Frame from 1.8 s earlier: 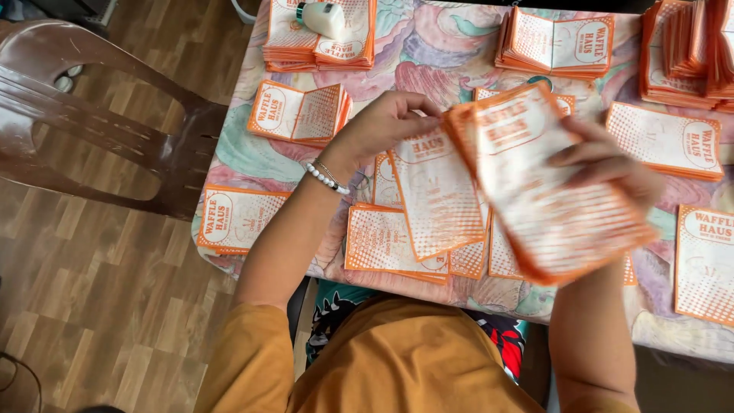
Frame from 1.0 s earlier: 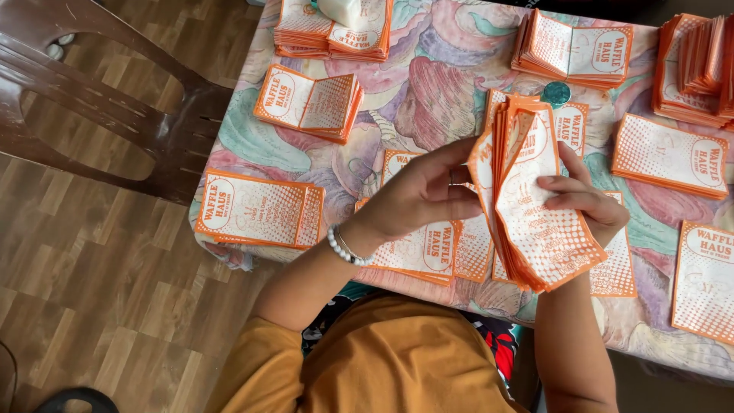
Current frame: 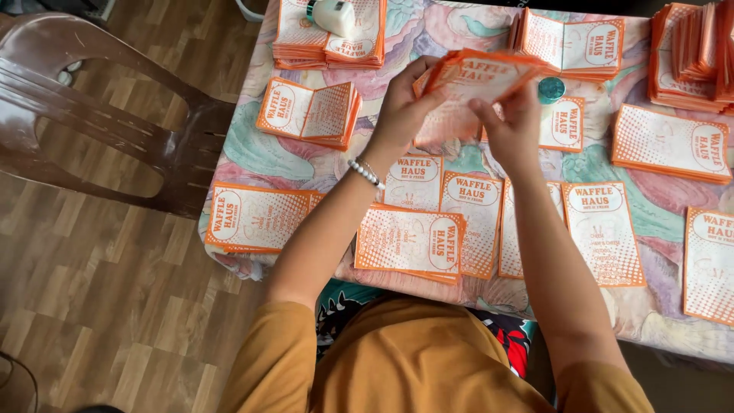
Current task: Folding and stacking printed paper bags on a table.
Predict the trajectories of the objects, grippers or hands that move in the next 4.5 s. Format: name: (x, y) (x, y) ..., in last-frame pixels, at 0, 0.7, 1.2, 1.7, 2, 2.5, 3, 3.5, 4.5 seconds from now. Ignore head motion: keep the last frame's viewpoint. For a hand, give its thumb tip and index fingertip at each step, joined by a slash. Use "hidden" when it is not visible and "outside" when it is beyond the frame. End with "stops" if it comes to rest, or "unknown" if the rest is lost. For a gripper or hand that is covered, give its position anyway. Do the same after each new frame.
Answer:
stack of orange and white paper bags: (473, 94) (445, 95) (465, 155) (452, 158) (452, 181) (453, 176) (471, 214) (469, 213) (447, 131)
left hand: (451, 90)/(451, 70) (439, 97)/(407, 66) (445, 150)/(401, 148) (401, 165)/(386, 154) (400, 206)/(387, 176) (411, 203)/(405, 167) (412, 208)/(412, 206) (400, 216)/(406, 221) (401, 107)/(385, 126)
right hand: (471, 105)/(505, 77) (465, 121)/(472, 98) (489, 163)/(496, 147) (498, 162)/(519, 138) (513, 187)/(537, 174) (525, 208)/(537, 206) (521, 237)/(602, 214) (525, 247)/(601, 229) (498, 99)/(488, 108)

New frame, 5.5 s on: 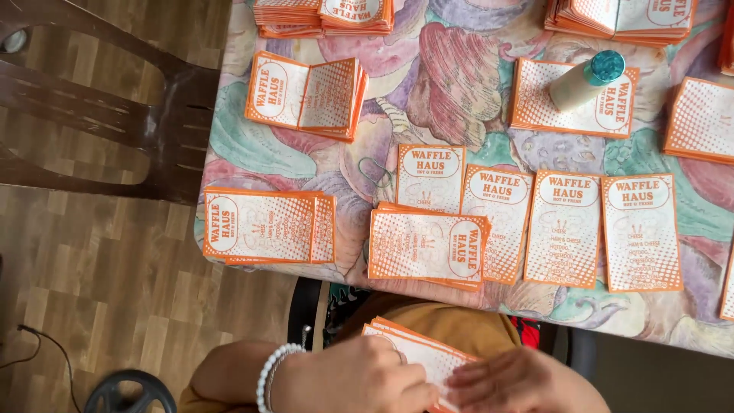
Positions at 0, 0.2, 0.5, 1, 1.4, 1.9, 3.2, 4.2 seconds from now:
stack of orange and white paper bags: (427, 361) (438, 365) (451, 371) (460, 106) (467, 107) (478, 109) (596, 173) (585, 176)
stack of orange and white paper bags: (428, 247) (428, 247) (428, 247) (428, 247) (428, 247) (428, 247) (429, 248) (407, 150)
left hand: (421, 389)/(420, 380) (415, 381)/(409, 381) (398, 352)/(401, 354) (456, 122)/(458, 96) (453, 107)/(470, 91) (445, 95)/(462, 94) (394, 260)/(384, 197) (401, 144)/(391, 132)
right hand: outside/(464, 401) outside/(465, 405) (531, 389)/(498, 377) (488, 118)/(488, 91) (498, 120)/(539, 55) (507, 97)/(529, 47) (643, 173)/(684, 146) (445, 141)/(436, 137)

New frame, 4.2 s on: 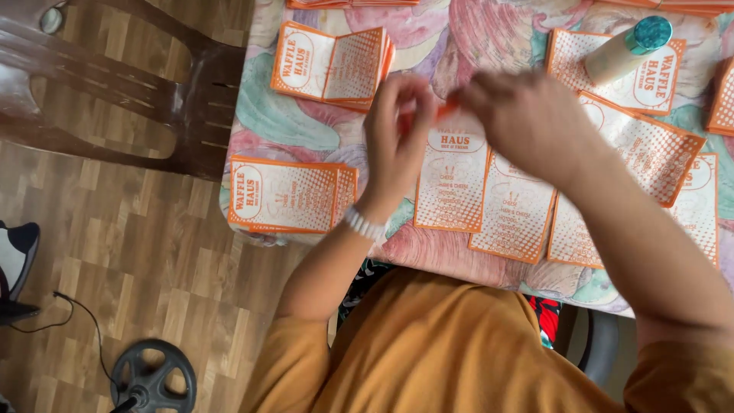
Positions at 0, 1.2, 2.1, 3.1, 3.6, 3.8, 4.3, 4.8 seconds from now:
stack of orange and white paper bags: (442, 112) (468, 16) (461, 59) (463, 58) (471, 58) (474, 58) (475, 56) (486, 67)
left hand: (437, 103)/(427, 93) (458, 37)/outside (418, 103)/(435, 54) (461, 77)/(450, 21) (433, 107)/(450, 2) (431, 106)/(452, 8) (435, 102)/(465, 3) (485, 111)/outside
right hand: (480, 106)/(470, 102) (534, 20)/(520, 19) (482, 101)/outside (466, 87)/(473, 5) (506, 101)/outside (512, 101)/outside (522, 105)/(488, 3) (617, 129)/(632, 88)

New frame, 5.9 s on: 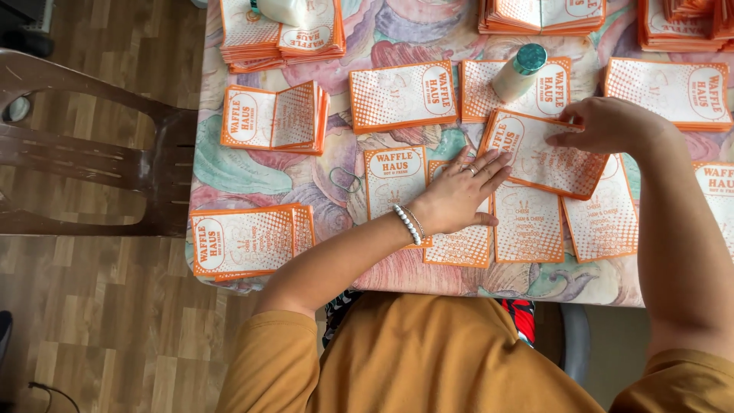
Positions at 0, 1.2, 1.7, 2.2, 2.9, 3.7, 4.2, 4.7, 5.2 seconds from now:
stack of orange and white paper bags: (545, 154) (417, 179) (398, 69) (404, 73) (403, 77) (410, 53) (403, 54) (422, 46) (424, 64)
left hand: (499, 224)/(510, 168) (402, 155)/(411, 129) (363, 35)/(360, 6) (368, 42)/(367, 27) (358, 64)/(369, 47) (364, 73)/(369, 74) (354, 74)/(364, 63) (352, 66)/(360, 57) (347, 73)/(359, 55)
right hand: (551, 143)/(568, 134) (509, 227)/(525, 134) (447, 34)/(454, 28) (444, 45)/(445, 34) (436, 60)/(437, 51) (461, 26)/(462, 16) (468, 44)/(460, 8) (470, 41)/(496, 29) (489, 38)/(502, 52)

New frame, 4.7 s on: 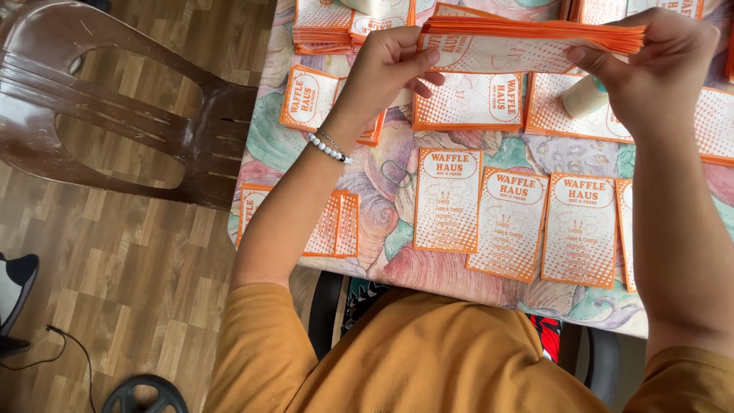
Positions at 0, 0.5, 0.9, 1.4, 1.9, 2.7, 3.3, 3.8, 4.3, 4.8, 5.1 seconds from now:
stack of orange and white paper bags: (528, 44) (533, 61) (541, 107) (544, 132) (492, 71) (478, 83) (476, 86) (472, 90) (471, 90) (458, 94) (468, 89)
left hand: (440, 56)/(449, 48) (434, 63)/(453, 45) (426, 96)/(454, 86) (419, 111)/(456, 112) (426, 88)/(423, 78) (446, 151)/(483, 43) (441, 139)/(478, 37) (437, 136)/(477, 36) (437, 136)/(474, 36) (439, 136)/(463, 40) (483, 85)/(472, 51)
right hand: (564, 45)/(595, 36) (591, 44)/(604, 60) (634, 113)/(630, 111) (646, 144)/(644, 151) (539, 71)/(541, 32) (510, 82)/(520, 75) (503, 142)/(515, 29) (503, 137)/(483, 43) (495, 136)/(479, 41) (459, 85)/(470, 50) (461, 89)/(467, 51)

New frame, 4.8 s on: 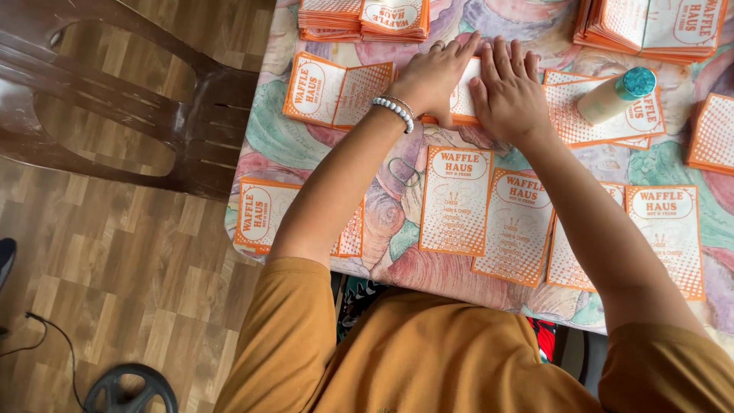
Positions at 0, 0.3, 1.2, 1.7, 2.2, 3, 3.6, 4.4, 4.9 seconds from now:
stack of orange and white paper bags: (296, 218) (296, 218) (296, 218) (296, 218) (296, 218) (299, 208) (331, 156) (439, 205) (457, 229)
left hand: (448, 133)/(479, 33) (498, 82)/(488, 45) (479, 89)/(476, 47) (486, 106)/(487, 52) (309, 267)/(260, 179) (303, 237)/(253, 189) (287, 245)/(228, 201) (375, 231)/(377, 244) (437, 254)/(429, 226)
right hand: (474, 81)/(487, 44) (476, 85)/(483, 45) (494, 80)/(504, 44) (493, 81)/(503, 45) unknown

